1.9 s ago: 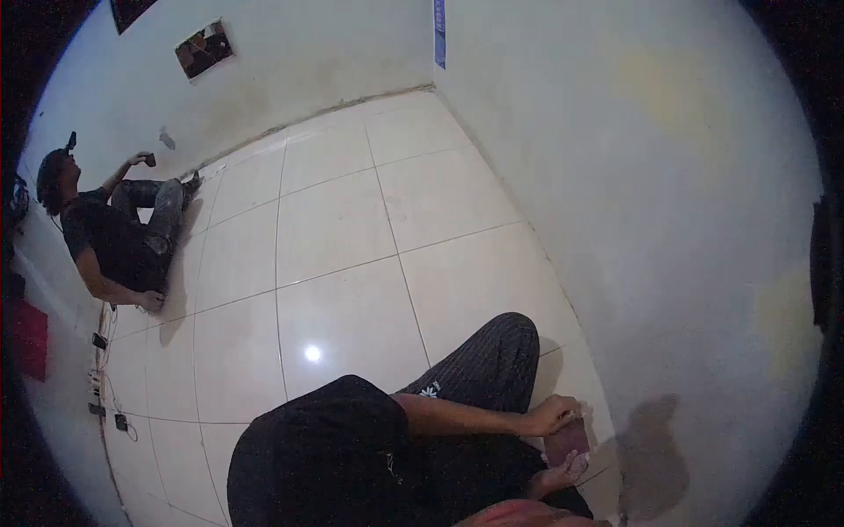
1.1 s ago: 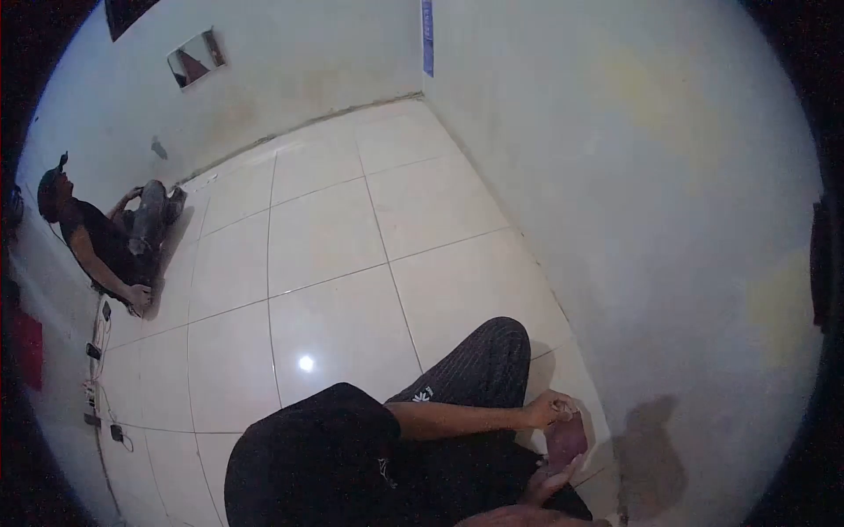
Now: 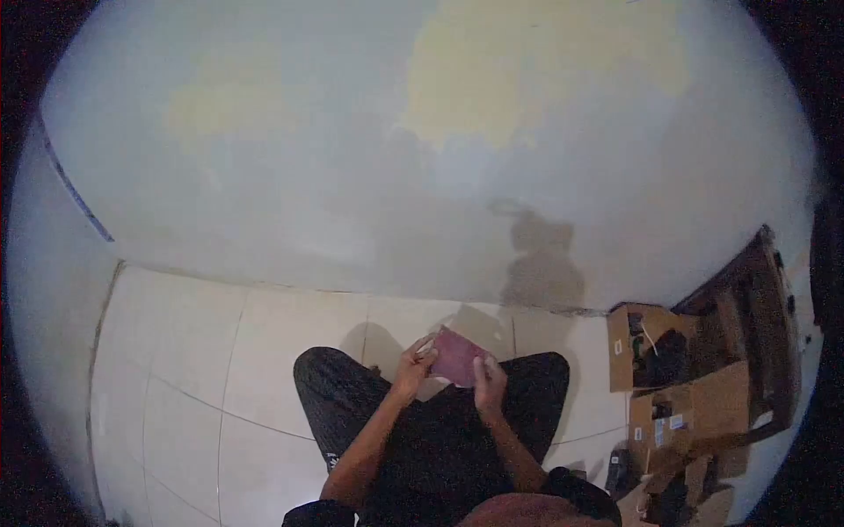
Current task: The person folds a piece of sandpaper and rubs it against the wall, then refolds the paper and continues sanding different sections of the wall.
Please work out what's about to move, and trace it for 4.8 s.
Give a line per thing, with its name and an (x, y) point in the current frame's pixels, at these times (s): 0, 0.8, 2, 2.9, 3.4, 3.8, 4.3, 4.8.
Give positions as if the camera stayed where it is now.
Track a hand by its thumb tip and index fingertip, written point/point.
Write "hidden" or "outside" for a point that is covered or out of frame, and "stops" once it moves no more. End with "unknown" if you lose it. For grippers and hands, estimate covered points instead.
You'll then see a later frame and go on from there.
maroon sandpaper sheet: (456, 357) (459, 384) (458, 417) (557, 230) (505, 142) (487, 144) (474, 168) (476, 160)
left hand: (437, 347)/(436, 334) (453, 361)/(456, 351) (450, 393)/(450, 388) (438, 327)/(437, 322) (437, 325)/(437, 318) (435, 331)/(436, 322) stops
right hand: (476, 355)/(476, 357) (460, 373)/(454, 365) (447, 419)/(461, 394) (543, 227)/(555, 199) (481, 158)/(480, 126) (470, 172)/(452, 133) (476, 175)/(472, 133) (472, 181)/(447, 151)

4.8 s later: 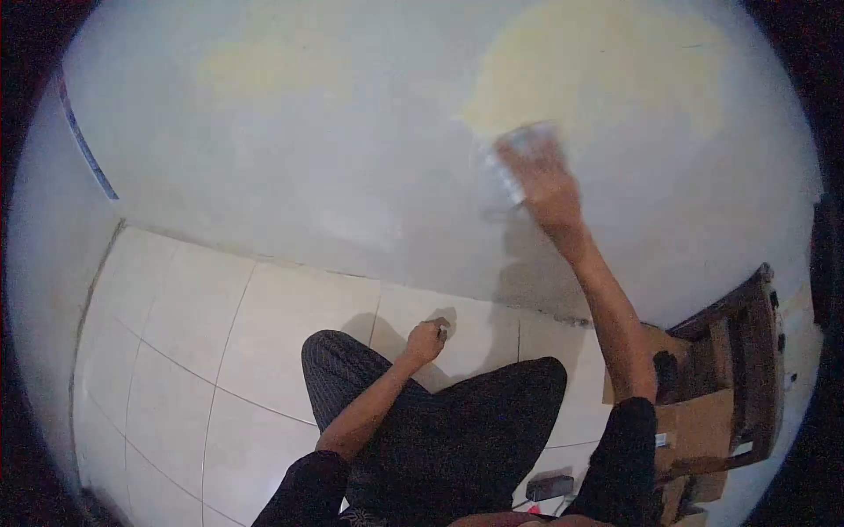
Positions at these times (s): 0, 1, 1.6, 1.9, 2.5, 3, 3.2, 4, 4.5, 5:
maroon sandpaper sheet: (525, 158) (459, 304) (481, 312) (470, 322) (461, 326) (450, 327) (451, 325) (462, 338) (496, 161) (529, 149)
left hand: (442, 329)/(444, 321) (429, 331)/(427, 328) (449, 339)/(442, 300) (461, 345)/(458, 307) (464, 354)/(457, 302) (460, 326)/(451, 312) (457, 319)/(446, 315) (455, 331)/(462, 322) (424, 297)/(435, 297) (425, 301)/(433, 301)
right hand: (516, 180)/(499, 144) (469, 307)/(469, 292) (486, 307)/(487, 306) (474, 311)/(466, 314) (461, 328)/(457, 326) (451, 344)/(446, 336) (457, 332)/(449, 331) (466, 322)/(466, 313) (496, 180)/(484, 145) (529, 164)/(526, 127)

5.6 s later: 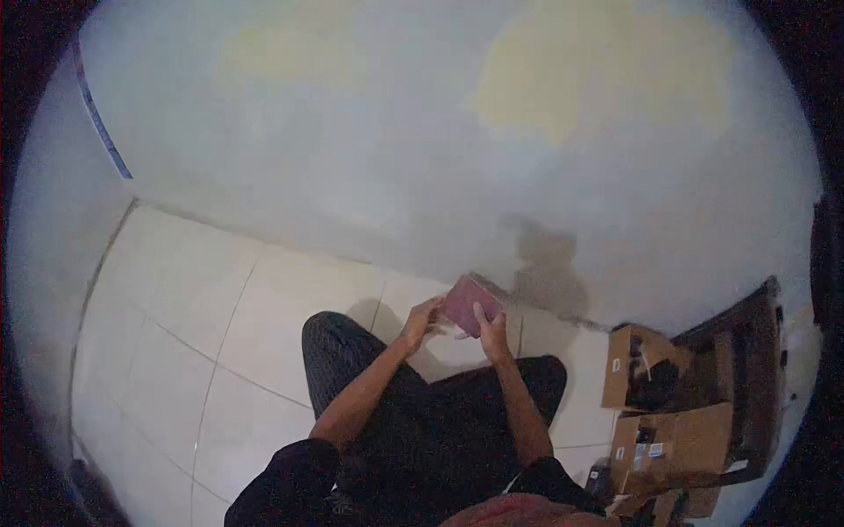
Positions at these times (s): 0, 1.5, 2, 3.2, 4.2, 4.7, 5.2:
maroon sandpaper sheet: (471, 306) (467, 320) (457, 318) (468, 308) (467, 313) (461, 322) (457, 325)
left hand: (438, 295)/(447, 297) (438, 316)/(438, 319) (426, 317)/(415, 312) (436, 308)/(430, 306) (438, 314)/(428, 310) (438, 316)/(429, 318) (438, 321)/(430, 322)
right hand: (473, 298)/(475, 288) (474, 314)/(475, 313) (461, 311)/(461, 309) (471, 303)/(482, 303) (467, 307)/(482, 304) (461, 316)/(469, 317) (459, 320)/(456, 314)

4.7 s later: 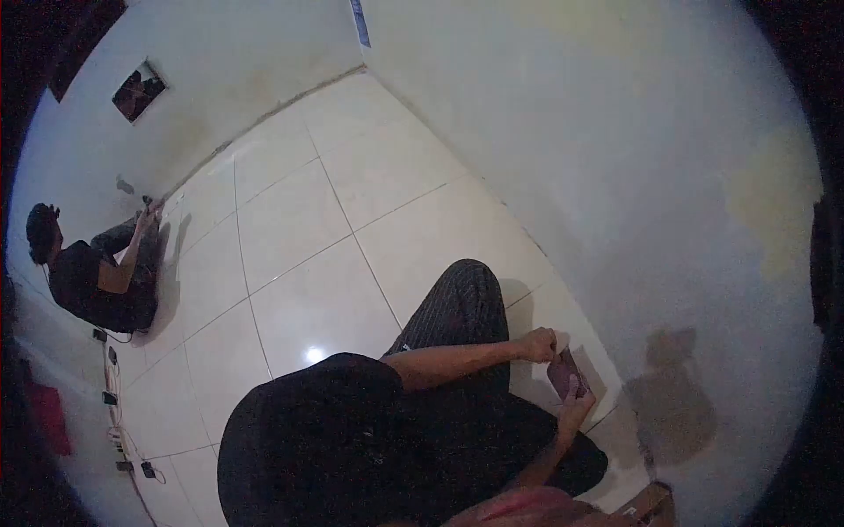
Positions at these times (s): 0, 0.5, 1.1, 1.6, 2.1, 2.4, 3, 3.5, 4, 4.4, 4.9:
left hand: (557, 356)/(549, 351) (552, 358)/(545, 353) (559, 351)/(553, 352) (559, 351)/(553, 358) (568, 356)/(560, 360) (567, 354)/(562, 359) (565, 344)/(565, 351) (567, 354)/(564, 356) (565, 360)/(564, 360) (563, 361)/(558, 361) (563, 359)/(555, 361)
right hand: (572, 372)/(576, 377) (569, 374)/(570, 366) (574, 372)/(574, 374) (571, 377)/(571, 369) (576, 385)/(576, 378) (576, 382)/(579, 377) (577, 377)/(579, 369) (570, 382)/(573, 376) stops

